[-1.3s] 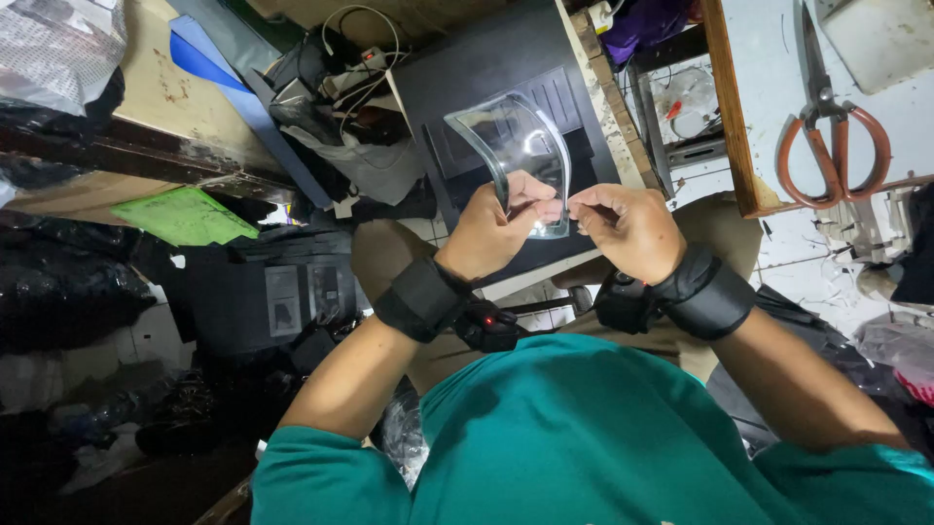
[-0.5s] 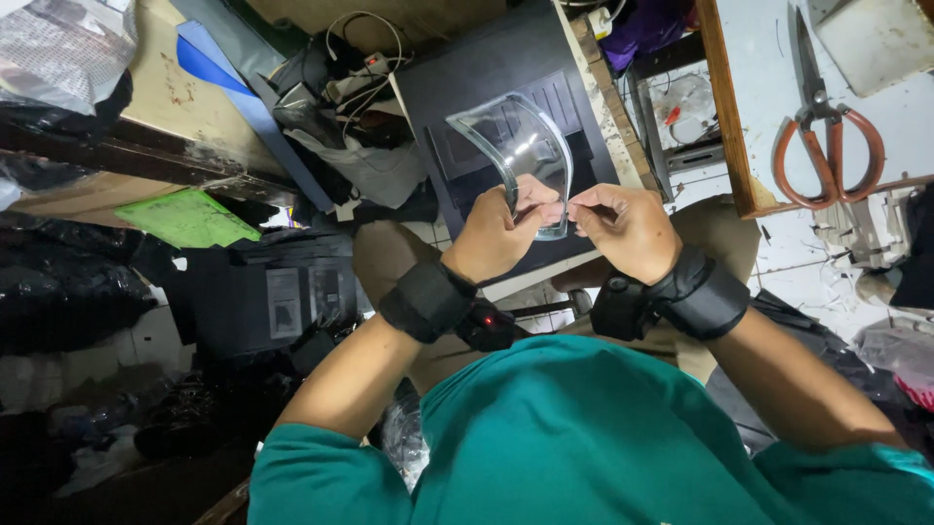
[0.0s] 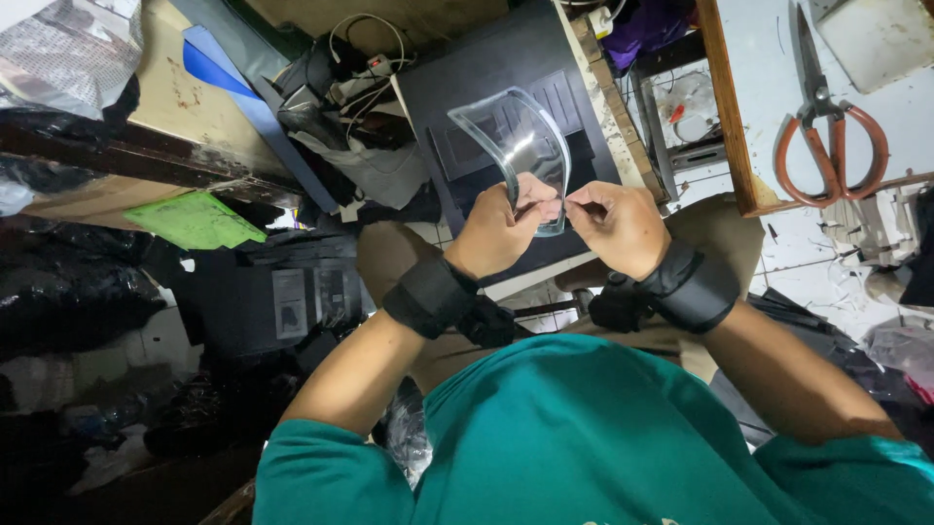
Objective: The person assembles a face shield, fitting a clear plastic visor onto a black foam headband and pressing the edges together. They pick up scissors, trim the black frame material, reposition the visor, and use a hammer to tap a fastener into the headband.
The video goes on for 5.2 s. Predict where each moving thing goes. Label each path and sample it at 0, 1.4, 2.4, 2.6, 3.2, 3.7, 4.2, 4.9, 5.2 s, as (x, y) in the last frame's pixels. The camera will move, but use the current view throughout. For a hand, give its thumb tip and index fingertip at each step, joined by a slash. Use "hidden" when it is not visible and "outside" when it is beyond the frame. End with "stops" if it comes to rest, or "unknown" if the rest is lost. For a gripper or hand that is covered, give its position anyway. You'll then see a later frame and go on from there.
left hand: (553, 207)/(563, 199) (549, 185)/(549, 162) (551, 207)/(551, 170) (551, 208)/(551, 171) (548, 206)/(549, 168) stops
right hand: (569, 203)/(570, 198) (569, 201)/(566, 184) (557, 209)/(558, 212) (560, 209)/(560, 212) (555, 209)/(554, 209) (551, 211)/(549, 211) (555, 211)/(556, 211) stops

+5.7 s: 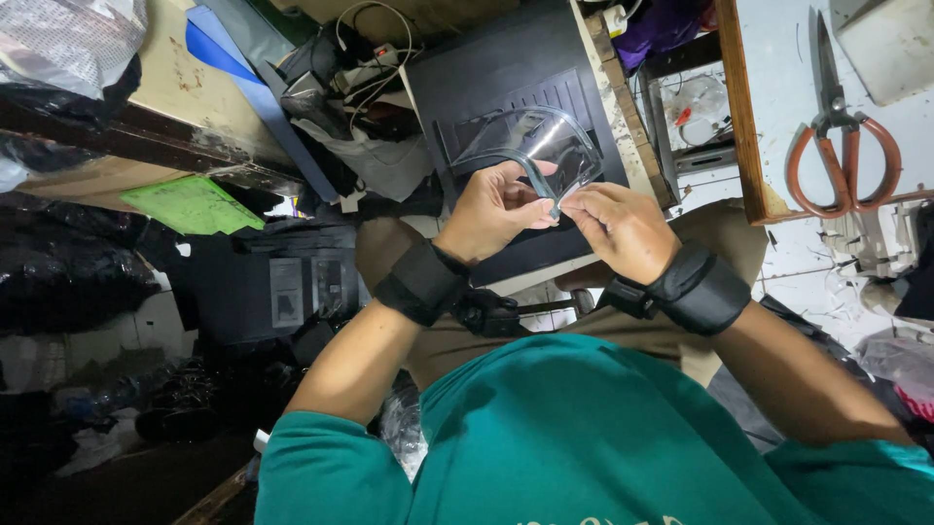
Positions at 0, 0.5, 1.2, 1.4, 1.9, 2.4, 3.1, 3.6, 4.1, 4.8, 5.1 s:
clear plastic panel with black border: (537, 149) (539, 147) (538, 148) (538, 150) (537, 149) (539, 139) (604, 161) (665, 152) (742, 171) (717, 209) (586, 252)
left hand: (551, 204)/(554, 169) (554, 206)/(557, 170) (553, 206)/(556, 170) (556, 205)/(559, 171) (524, 189)/(525, 154) (529, 168)/(528, 140) (487, 232)/(484, 221) (483, 239)/(480, 243) (552, 173)/(589, 156) (545, 197)/(544, 168) (491, 245)/(489, 245)
right hand: (566, 210)/(565, 208) (568, 208)/(566, 207) (568, 209)/(564, 206) (571, 210)/(567, 207) (650, 185)/(650, 187) (623, 258)/(621, 233) (675, 167)/(682, 169) (737, 178)/(754, 173) (820, 211)/(829, 209) (791, 230)/(823, 235) (646, 246)/(653, 238)

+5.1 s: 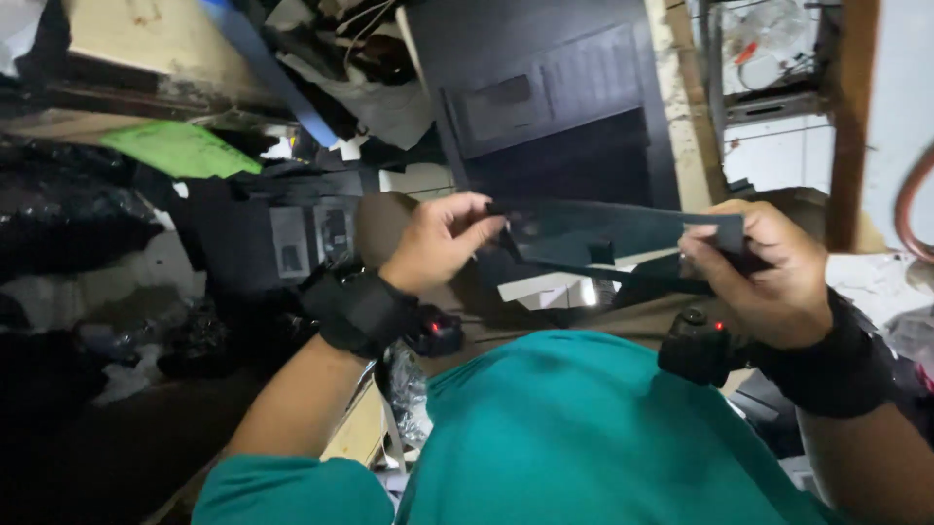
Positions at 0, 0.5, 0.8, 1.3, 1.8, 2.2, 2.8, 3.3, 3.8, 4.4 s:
clear plastic panel with black border: (613, 241) (580, 233) (584, 231) (578, 223) (569, 219) (576, 220) (571, 225) (580, 221) stops
left hand: (502, 223)/(500, 222) (489, 234)/(483, 245) (491, 225)/(486, 239) (487, 219)/(481, 239) (488, 223)/(488, 228) (485, 223)/(490, 226) (485, 225)/(489, 230) (497, 218)/(492, 233) (490, 217)/(484, 234) (497, 218)/(479, 237)
right hand: (688, 241)/(698, 233) (662, 211)/(668, 203) (673, 198)/(679, 189) (668, 194)/(674, 182) (663, 196)/(675, 180) (660, 197)/(657, 180) (663, 202)/(652, 182) (681, 206)/(663, 169) (670, 193)/(658, 166) (670, 200)/(659, 170)

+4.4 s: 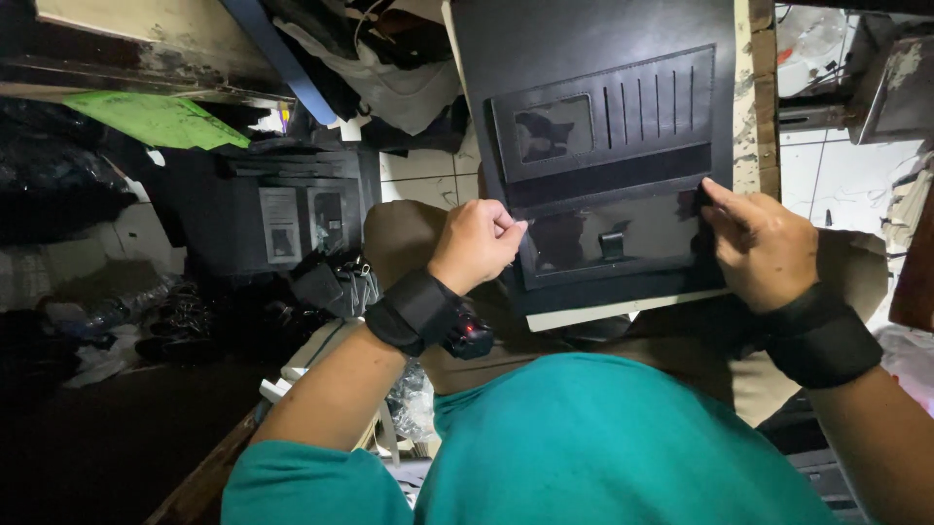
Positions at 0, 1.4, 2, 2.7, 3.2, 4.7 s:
clear plastic panel with black border: (614, 233) (603, 230) (598, 231) (603, 211) (603, 204) (605, 219)
left hand: (525, 223)/(504, 242) (514, 223)/(509, 232) (516, 225)/(506, 217) (529, 257)/(511, 200) (525, 258)/(527, 212) (491, 246)/(506, 227)
right hand: (711, 216)/(704, 184) (704, 215)/(695, 195) (692, 221)/(684, 190) (682, 233)/(696, 167) (665, 236)/(656, 203) (686, 271)/(660, 244)

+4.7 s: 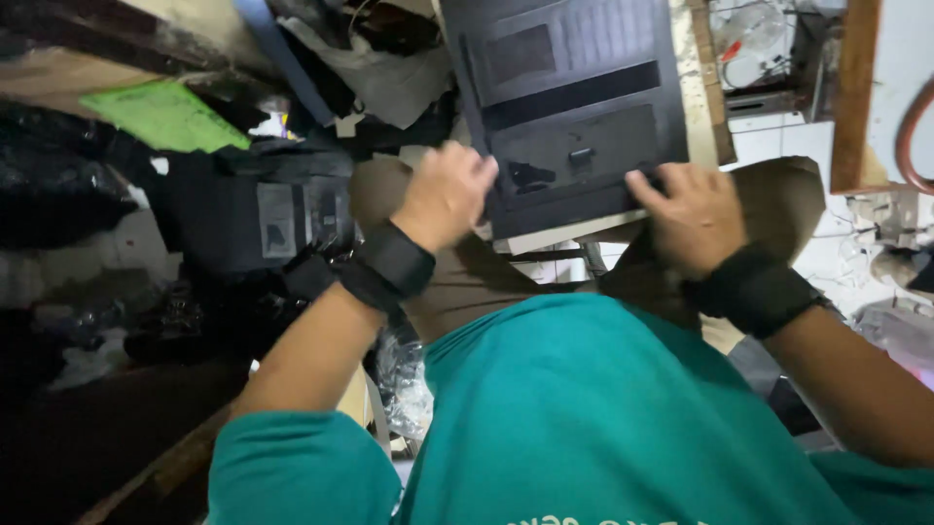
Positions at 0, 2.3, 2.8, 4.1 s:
hammer with dark handle: hidden hidden (708, 115) (670, 188)
left hand: (478, 189)/(491, 171) (596, 168)/(645, 145) (609, 167)/(639, 162) (547, 145)/(598, 85)
right hand: (658, 207)/(633, 181) outside (718, 159)/(729, 115) (695, 234)/(691, 189)

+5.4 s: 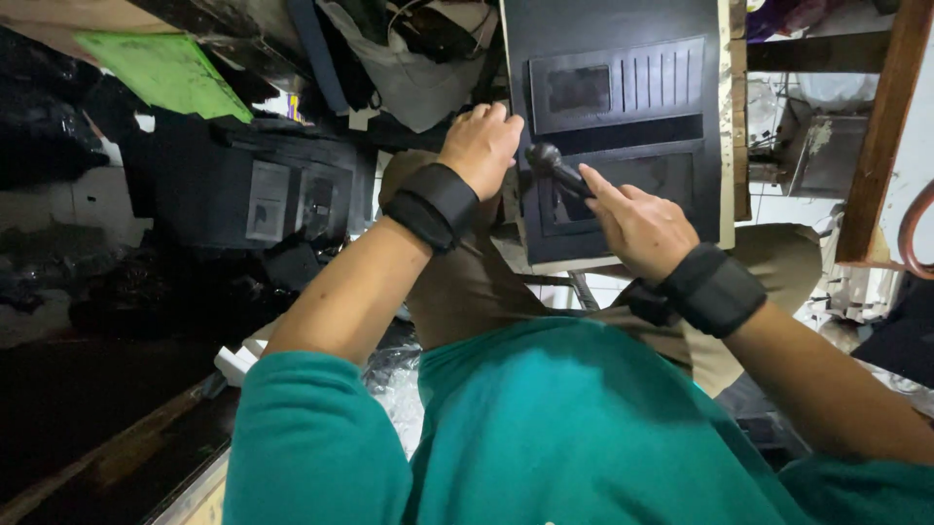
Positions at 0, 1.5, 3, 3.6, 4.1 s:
hammer with dark handle: (563, 172) (659, 214) outside outside outside
left hand: (513, 161)/(510, 135) (531, 213)/(538, 140) (586, 248)/(632, 186) (603, 223)/(613, 204) (594, 222)/(605, 216)
right hand: (593, 207)/(583, 167) (684, 257)/(682, 220) outside outside outside

